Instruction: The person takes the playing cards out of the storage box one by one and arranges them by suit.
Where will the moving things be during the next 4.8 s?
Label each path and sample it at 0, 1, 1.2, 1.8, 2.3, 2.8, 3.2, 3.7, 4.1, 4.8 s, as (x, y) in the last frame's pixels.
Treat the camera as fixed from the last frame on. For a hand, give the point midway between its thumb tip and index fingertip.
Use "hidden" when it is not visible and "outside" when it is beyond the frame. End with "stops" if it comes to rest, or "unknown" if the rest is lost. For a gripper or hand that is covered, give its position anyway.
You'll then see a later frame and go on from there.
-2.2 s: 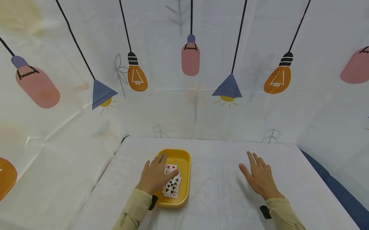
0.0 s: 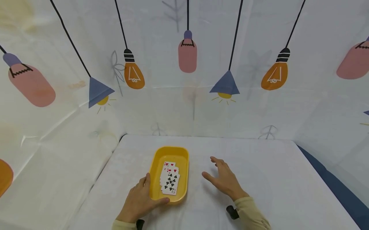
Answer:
right hand: (207, 167) (188, 162) (183, 161) (173, 168) (169, 178) (169, 184) stops

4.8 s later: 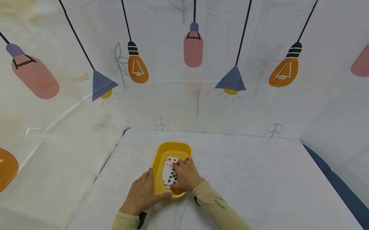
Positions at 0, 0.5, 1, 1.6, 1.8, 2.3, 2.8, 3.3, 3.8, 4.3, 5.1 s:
ten of clubs playing card: (172, 176) (173, 174) (172, 172) (176, 165) (179, 162) (192, 154) (203, 157) (206, 160) (207, 162) stops
right hand: (171, 179) (171, 175) (170, 173) (173, 164) (176, 162) (190, 154) (201, 157) (204, 161) (205, 164) (205, 164) (203, 159)

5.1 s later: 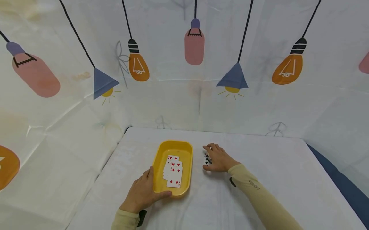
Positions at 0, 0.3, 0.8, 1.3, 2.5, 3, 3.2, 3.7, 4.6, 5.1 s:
four of diamonds playing card: (175, 176) (175, 176) (175, 176) (175, 176) (175, 176) (174, 176) (174, 176) (174, 175) (174, 172) (176, 166)
right hand: (204, 158) (200, 154) (193, 151) (181, 153) (174, 178) (175, 178) (175, 179) (174, 177) (172, 175) (175, 169)

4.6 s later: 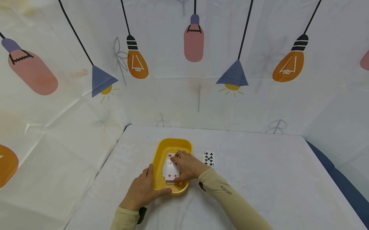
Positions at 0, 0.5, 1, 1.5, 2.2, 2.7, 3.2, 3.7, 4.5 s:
four of diamonds playing card: (173, 170) (175, 165) (184, 159) (195, 154) (212, 154) (220, 156) (225, 158) (225, 161) (226, 162)
right hand: (172, 173) (175, 167) (183, 161) (195, 156) (213, 155) (222, 157) (227, 159) (227, 162) (227, 164)

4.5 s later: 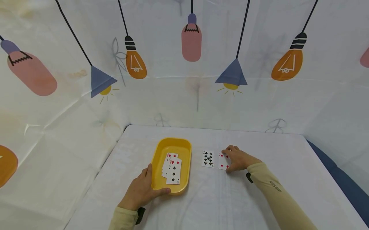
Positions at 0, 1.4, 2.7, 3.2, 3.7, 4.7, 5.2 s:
right hand: (226, 164) (210, 155) (180, 152) (172, 161) (170, 168) (171, 176) (171, 175)

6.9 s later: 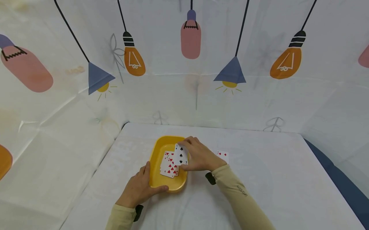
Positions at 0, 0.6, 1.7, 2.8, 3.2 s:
three of spades playing card: (181, 155) (200, 151) (230, 158) (238, 161) (238, 161)
right hand: (179, 156) (199, 152) (231, 159) (238, 163) (238, 163)

